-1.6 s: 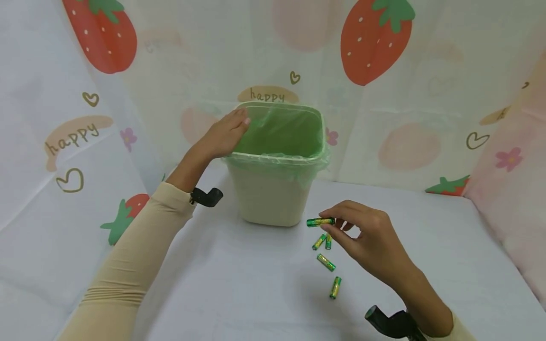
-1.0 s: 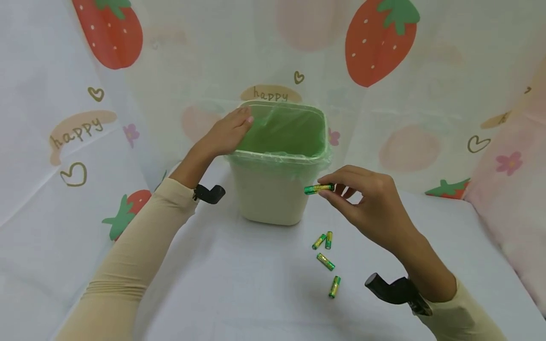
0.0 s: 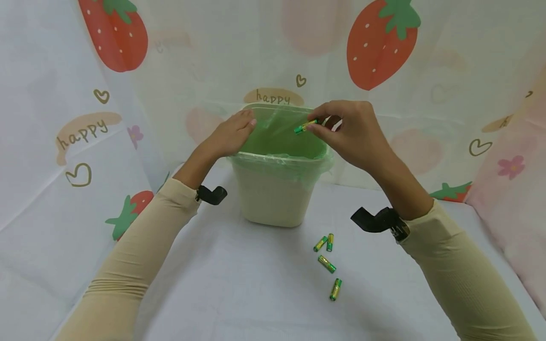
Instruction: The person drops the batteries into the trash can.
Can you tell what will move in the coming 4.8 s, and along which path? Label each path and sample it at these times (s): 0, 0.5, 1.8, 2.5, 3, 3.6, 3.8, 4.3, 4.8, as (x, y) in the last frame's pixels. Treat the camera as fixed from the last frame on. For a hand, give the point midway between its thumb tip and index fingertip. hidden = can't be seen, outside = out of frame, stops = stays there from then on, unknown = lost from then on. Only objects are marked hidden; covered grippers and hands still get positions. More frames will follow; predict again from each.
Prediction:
green and yellow battery: (305, 126) (295, 131) hidden hidden hidden hidden hidden hidden hidden
right hand: (301, 129) (290, 132) (299, 135) (315, 151) (323, 174) (329, 204) (329, 216) (334, 239) (332, 255)

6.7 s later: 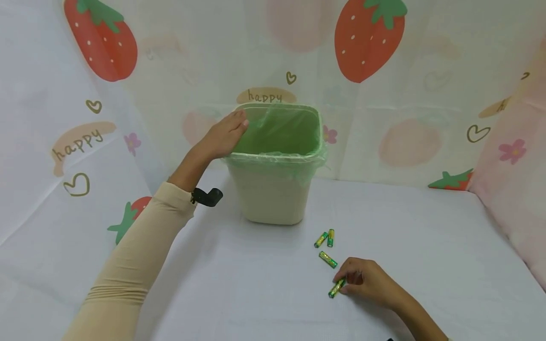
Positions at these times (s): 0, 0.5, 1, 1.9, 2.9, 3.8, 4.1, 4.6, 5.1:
green and yellow battery: (337, 288) (338, 294) (338, 290) (334, 260) (318, 214) (304, 149) (299, 139) (295, 127) (297, 125)
right hand: (328, 279) (330, 288) (331, 284) (329, 259) (318, 216) (306, 155) (302, 145) (293, 133) (292, 127)

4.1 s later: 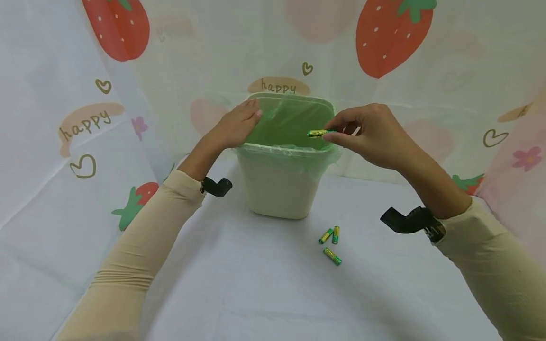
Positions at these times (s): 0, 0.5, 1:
green and yellow battery: (321, 134) (316, 121) (316, 119)
right hand: (319, 139) (310, 127) (308, 121)

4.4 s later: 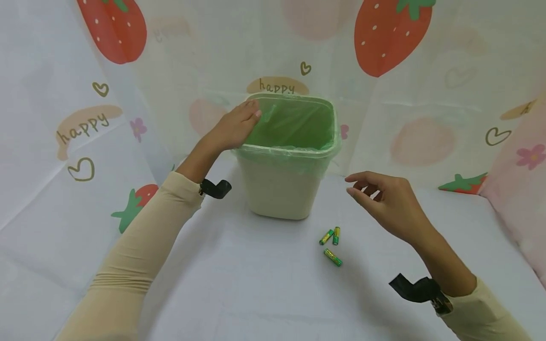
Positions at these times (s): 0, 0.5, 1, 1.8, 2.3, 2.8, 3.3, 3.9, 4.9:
green and yellow battery: (333, 258) (333, 258) (333, 258) (333, 258) (333, 258) (332, 258) (330, 259) (329, 263) (331, 243)
right hand: (338, 186) (338, 207) (336, 223) (332, 247) (331, 254) (329, 256) (326, 258) (327, 260) (329, 242)

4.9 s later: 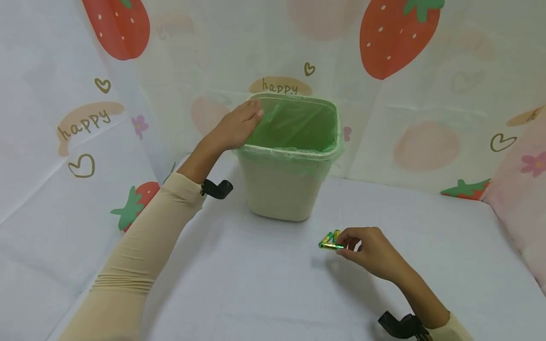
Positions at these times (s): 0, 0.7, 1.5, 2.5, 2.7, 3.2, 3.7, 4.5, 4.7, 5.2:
green and yellow battery: (332, 246) (334, 221) (338, 182) (327, 131) (323, 126) (317, 122) (314, 122) hidden hidden hidden
right hand: (329, 245) (332, 222) (337, 186) (327, 135) (323, 130) (314, 122) (310, 121) (320, 125) (325, 132) (337, 153)

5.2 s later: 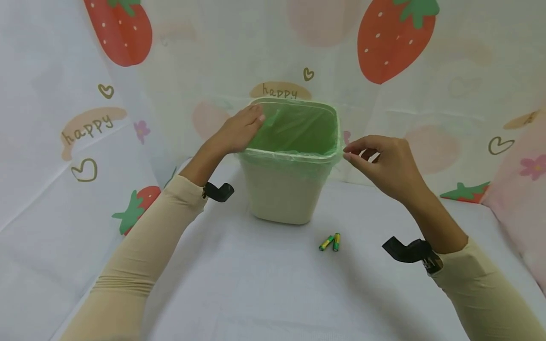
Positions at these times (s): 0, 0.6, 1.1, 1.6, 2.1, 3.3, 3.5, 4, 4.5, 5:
green and yellow battery: (336, 242) (336, 242) (336, 242) (336, 242) (336, 242) (337, 237) (337, 237) (340, 237) (342, 228) (345, 219)
right hand: (336, 156) (342, 189) (339, 212) (338, 225) (334, 231) (333, 239) (335, 240) (336, 240) (339, 230) (343, 218)

